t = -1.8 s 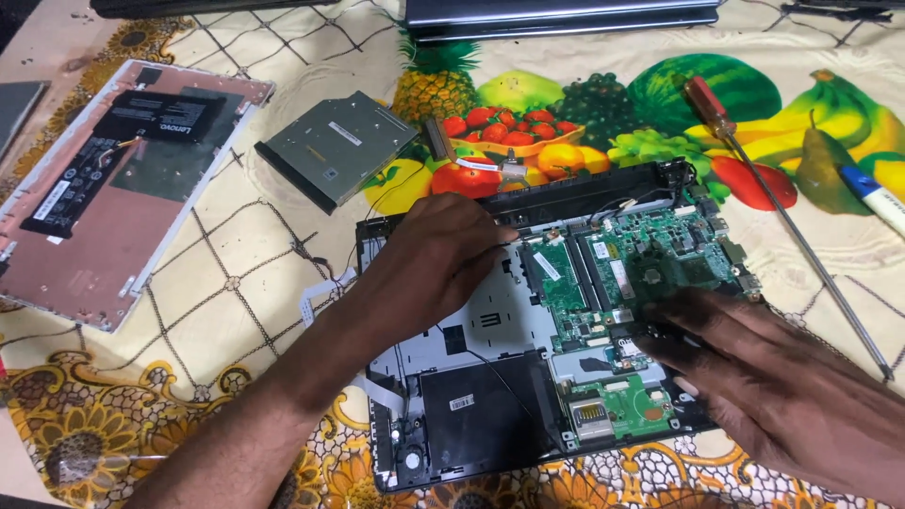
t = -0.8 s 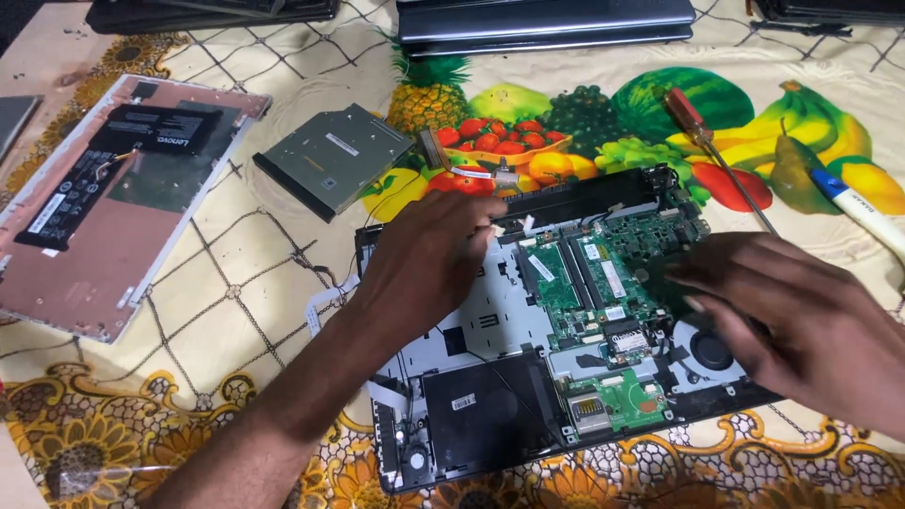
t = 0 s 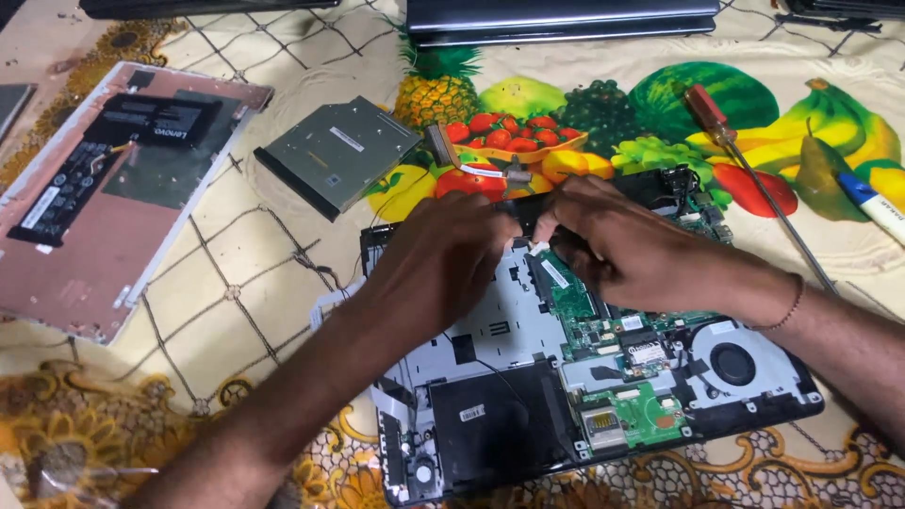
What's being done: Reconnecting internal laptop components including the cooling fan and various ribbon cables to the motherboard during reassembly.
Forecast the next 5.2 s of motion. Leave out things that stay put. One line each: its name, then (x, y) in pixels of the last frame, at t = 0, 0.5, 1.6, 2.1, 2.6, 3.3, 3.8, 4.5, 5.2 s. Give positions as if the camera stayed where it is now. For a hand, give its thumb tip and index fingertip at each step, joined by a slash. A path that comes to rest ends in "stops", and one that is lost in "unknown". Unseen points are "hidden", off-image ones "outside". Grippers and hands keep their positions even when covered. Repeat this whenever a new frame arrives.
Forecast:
left hand: (503, 241)/(506, 248) (511, 225)/(511, 215) (533, 225)/(537, 224) (524, 232)/(530, 228) (528, 231)/(535, 215) (527, 231)/(535, 206) (529, 231)/(536, 204) (528, 235)/(533, 218) (530, 237)/(536, 211)
right hand: (584, 258)/(537, 250) (547, 239)/(537, 224) (554, 235)/(541, 233) (555, 243)/(540, 239) (552, 239)/(538, 235) (552, 239)/(541, 236) (551, 238)/(540, 235) (548, 249)/(540, 245) (546, 241)/(535, 238)

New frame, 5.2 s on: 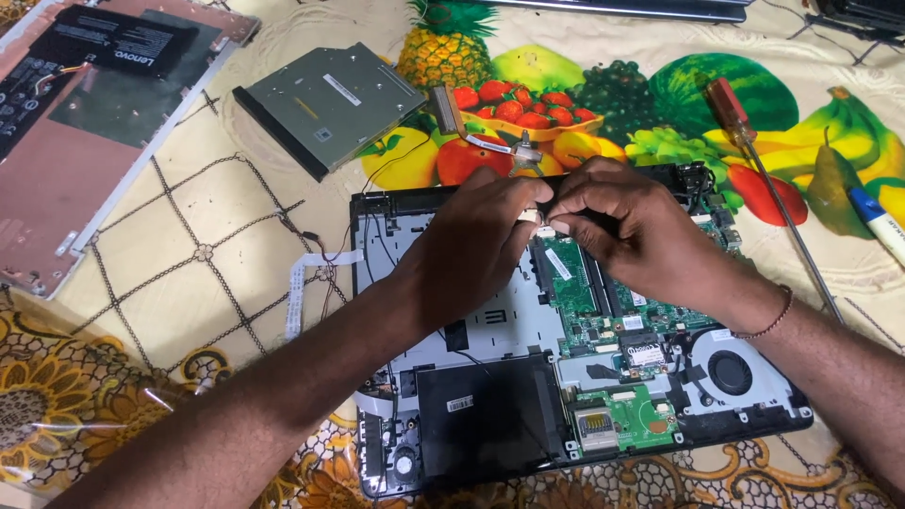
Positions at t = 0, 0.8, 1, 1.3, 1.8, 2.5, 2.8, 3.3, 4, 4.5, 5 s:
white flat ribbon cable: (296, 297) (296, 297) (296, 297) (296, 297) (296, 297) (296, 297) (272, 333) (299, 316) (565, 360) (496, 419) (518, 413)
thin black antenna wires: (311, 239) (311, 239) (311, 239) (311, 239) (310, 238) (309, 238) (287, 224) (338, 193) (460, 281) (437, 277) (609, 305)
left hand: (538, 219)/(547, 193) (542, 228)/(551, 202) (549, 227)/(558, 199) (546, 218)/(551, 184) (401, 49)/(381, 58) (289, 227)/(260, 210) (273, 169)/(267, 182) outside (560, 2)/(553, 30) (726, 304)/(742, 270) (674, 349)/(673, 322)
right hand: (556, 226)/(545, 221) (556, 239)/(556, 232) (557, 240)/(555, 229) (556, 237)/(552, 224) (561, 247)/(547, 231) (708, 242)/(695, 203) (741, 230)/(727, 207) (783, 234)/(777, 195) (833, 214)/(839, 180) (866, 237)/(861, 191) (732, 331)/(722, 291)

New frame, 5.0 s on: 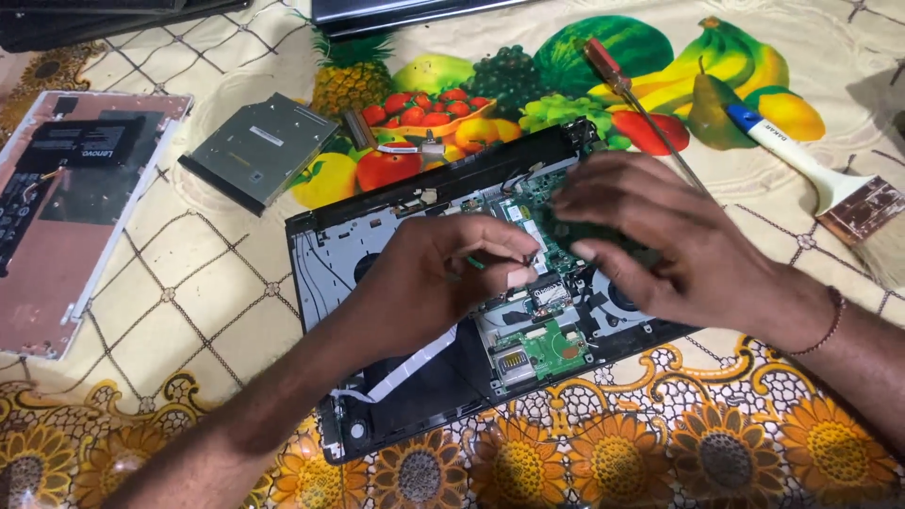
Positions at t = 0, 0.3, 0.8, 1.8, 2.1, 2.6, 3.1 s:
white flat ribbon cable: (419, 359) (414, 362) (344, 345) (462, 406) (446, 393) (445, 390) (445, 402)
thin black antenna wires: (488, 256) (522, 249) (422, 188) (513, 277) (528, 282) (526, 278) (534, 293)
left hand: (530, 277)/(536, 256) (522, 274)/(530, 253) (419, 221)/(424, 210) (511, 289)/(508, 275) (510, 284)/(519, 286) (496, 281)/(506, 277) (520, 300)/(522, 293)
right hand: (579, 250)/(560, 219) (587, 294)/(526, 253) (603, 311)/(567, 296) (549, 295)/(526, 277) (552, 305)/(528, 280) (560, 294)/(538, 281) (549, 287)/(533, 296)

